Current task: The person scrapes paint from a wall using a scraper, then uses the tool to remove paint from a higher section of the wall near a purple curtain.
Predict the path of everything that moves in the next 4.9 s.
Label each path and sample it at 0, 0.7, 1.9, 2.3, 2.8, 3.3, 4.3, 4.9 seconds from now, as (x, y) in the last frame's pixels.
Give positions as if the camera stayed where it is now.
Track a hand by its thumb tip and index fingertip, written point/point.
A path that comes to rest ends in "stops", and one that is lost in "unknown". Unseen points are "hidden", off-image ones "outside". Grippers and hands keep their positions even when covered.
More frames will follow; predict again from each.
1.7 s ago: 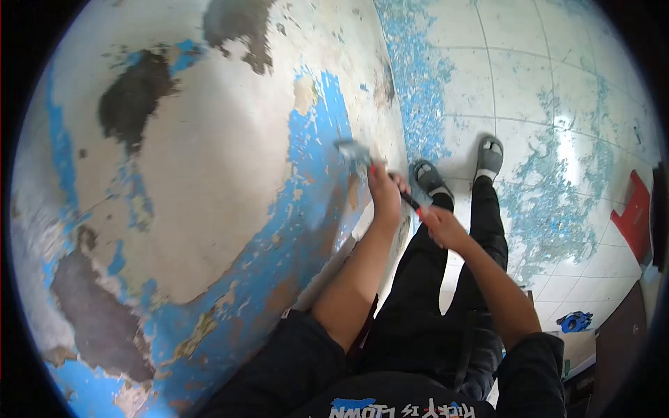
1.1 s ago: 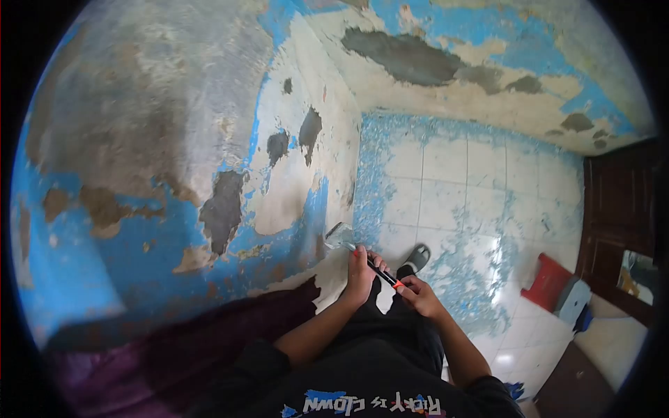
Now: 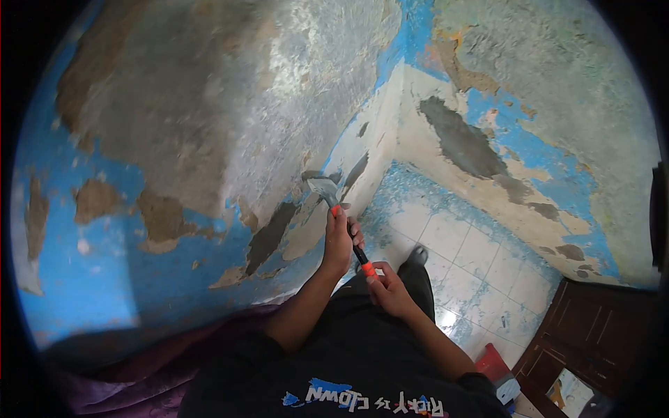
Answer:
paint scraper with black and orange handle: (348, 232) (325, 236) (321, 231) (329, 220) (340, 207) (343, 201) (357, 189) (355, 187)
left hand: (338, 209)/(349, 210) (326, 213)/(332, 226) (324, 202)/(329, 215) (332, 193)/(336, 205) (339, 180)/(345, 190) (340, 176)/(350, 185) (353, 156)/(361, 165) (349, 158)/(359, 164)
right hand: (369, 279)/(367, 271) (334, 278)/(330, 283) (322, 275)/(318, 285) (333, 263)/(330, 276) (345, 249)/(340, 264) (349, 243)/(343, 258) (367, 221)/(357, 240) (364, 237)/(361, 226)

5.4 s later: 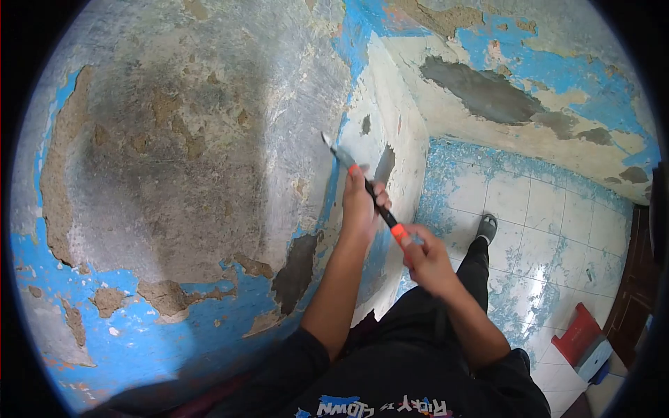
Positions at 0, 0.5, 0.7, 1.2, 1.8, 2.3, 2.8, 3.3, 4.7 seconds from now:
paint scraper with black and orange handle: (374, 195) (373, 192) (377, 181) (348, 249) (356, 226) (358, 209) (368, 171) (372, 154) (378, 160)
left hand: (352, 167)/(369, 168) (353, 161)/(368, 161) (357, 150)/(372, 150) (330, 224)/(347, 218) (342, 191)/(358, 188) (345, 171)/(359, 170) (354, 136)/(362, 138) (357, 122)/(364, 125) (360, 130)/(364, 126)
right hand: (403, 242)/(398, 232) (400, 233)/(394, 224) (406, 221)/(401, 216) (375, 296)/(372, 281) (377, 269)/(372, 259) (380, 248)/(372, 247) (391, 201)/(384, 211) (395, 174)/(385, 186) (405, 189)/(395, 200)

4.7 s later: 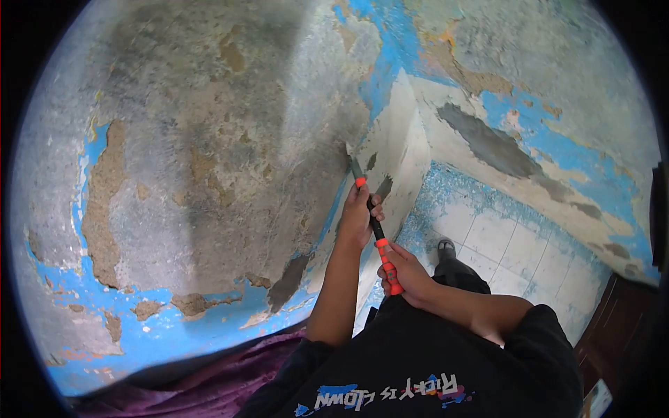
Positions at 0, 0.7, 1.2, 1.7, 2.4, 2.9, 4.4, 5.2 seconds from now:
paint scraper with black and orange handle: (372, 215) (347, 261) (351, 259) (352, 256) (353, 251) (358, 241) (362, 218) (360, 230)
left hand: (364, 184)/(368, 177) (335, 233)/(351, 234) (340, 231)/(354, 232) (343, 227)/(356, 229) (346, 220)/(358, 225) (349, 210)/(361, 217) (353, 189)/(367, 193) (351, 200)/(364, 201)
right hand: (387, 248)/(378, 251) (358, 292)/(352, 293) (362, 290)/(356, 296) (362, 285)/(355, 292) (368, 281)/(358, 288) (372, 272)/(361, 279) (371, 253)/(363, 263) (371, 263)/(360, 271)

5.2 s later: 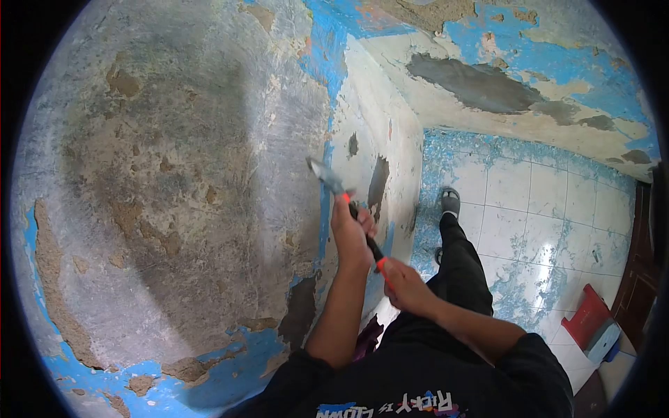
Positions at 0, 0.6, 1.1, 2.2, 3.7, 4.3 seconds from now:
paint scraper with black and orange handle: (361, 228) (362, 212) (374, 306) (417, 173) (372, 99) (367, 93)
left hand: (337, 196)/(355, 192) (337, 175)/(353, 169) (334, 293)/(357, 293) (359, 187)/(377, 169) (342, 115)/(348, 109) (336, 112)/(344, 106)
right hand: (387, 263)/(377, 275) (386, 243)/(378, 254) (419, 312)/(423, 297) (495, 153)/(479, 143) (411, 66)/(423, 67) (407, 59)/(408, 62)

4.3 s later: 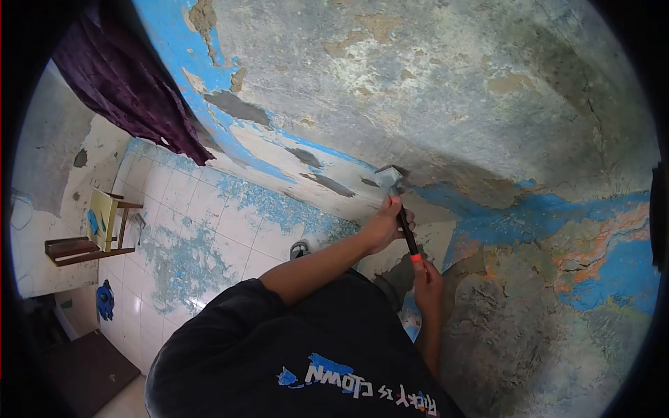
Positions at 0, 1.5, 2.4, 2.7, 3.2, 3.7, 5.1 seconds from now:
paint scraper with black and orange handle: (403, 222) (387, 222) (371, 214) (370, 213) (355, 209) (334, 198) (299, 184)
left hand: (398, 195)/(401, 201) (384, 194)/(390, 194) (364, 185)/(372, 189) (362, 184)/(367, 191) (348, 180)/(354, 187) (325, 169)/(330, 176) (286, 155)/(295, 159)
right hand: (416, 262)/(416, 260) (397, 262)/(399, 259) (385, 253)/(387, 251) (383, 253)/(385, 252) (368, 249)/(372, 248) (351, 236)/(356, 235) (315, 219)/(321, 220)

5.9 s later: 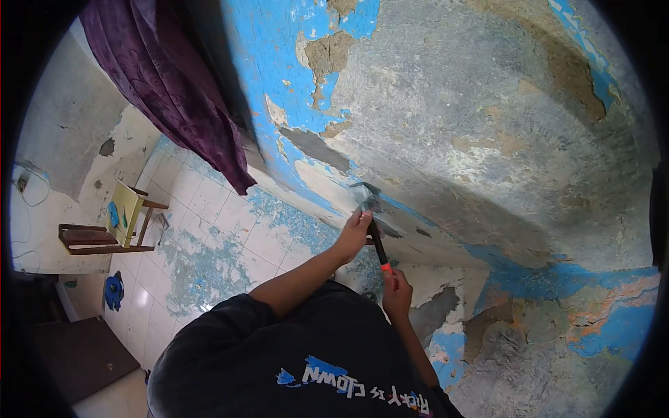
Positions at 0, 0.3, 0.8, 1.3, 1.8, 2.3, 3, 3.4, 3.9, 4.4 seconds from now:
paint scraper with black and orange handle: (376, 238) (386, 243) (387, 247) (377, 240) (370, 238) (365, 283) (341, 310) (308, 251) (342, 234) (349, 228)
left hand: (368, 210)/(374, 216) (381, 218)/(385, 222) (385, 223)/(390, 225) (374, 215)/(378, 220) (361, 211)/(368, 213) (358, 260)/(362, 257) (334, 288)/(339, 281) (302, 229)/(308, 224) (338, 215)/(342, 213) (343, 206)/(345, 202)
right hand: (385, 272)/(388, 271) (394, 281)/(396, 280) (393, 283)/(395, 282) (387, 276)/(390, 276) (382, 275)/(385, 274) (375, 319)/(378, 313) (349, 346)/(351, 336) (317, 290)/(320, 284) (348, 273)/(349, 272) (358, 264)/(360, 263)

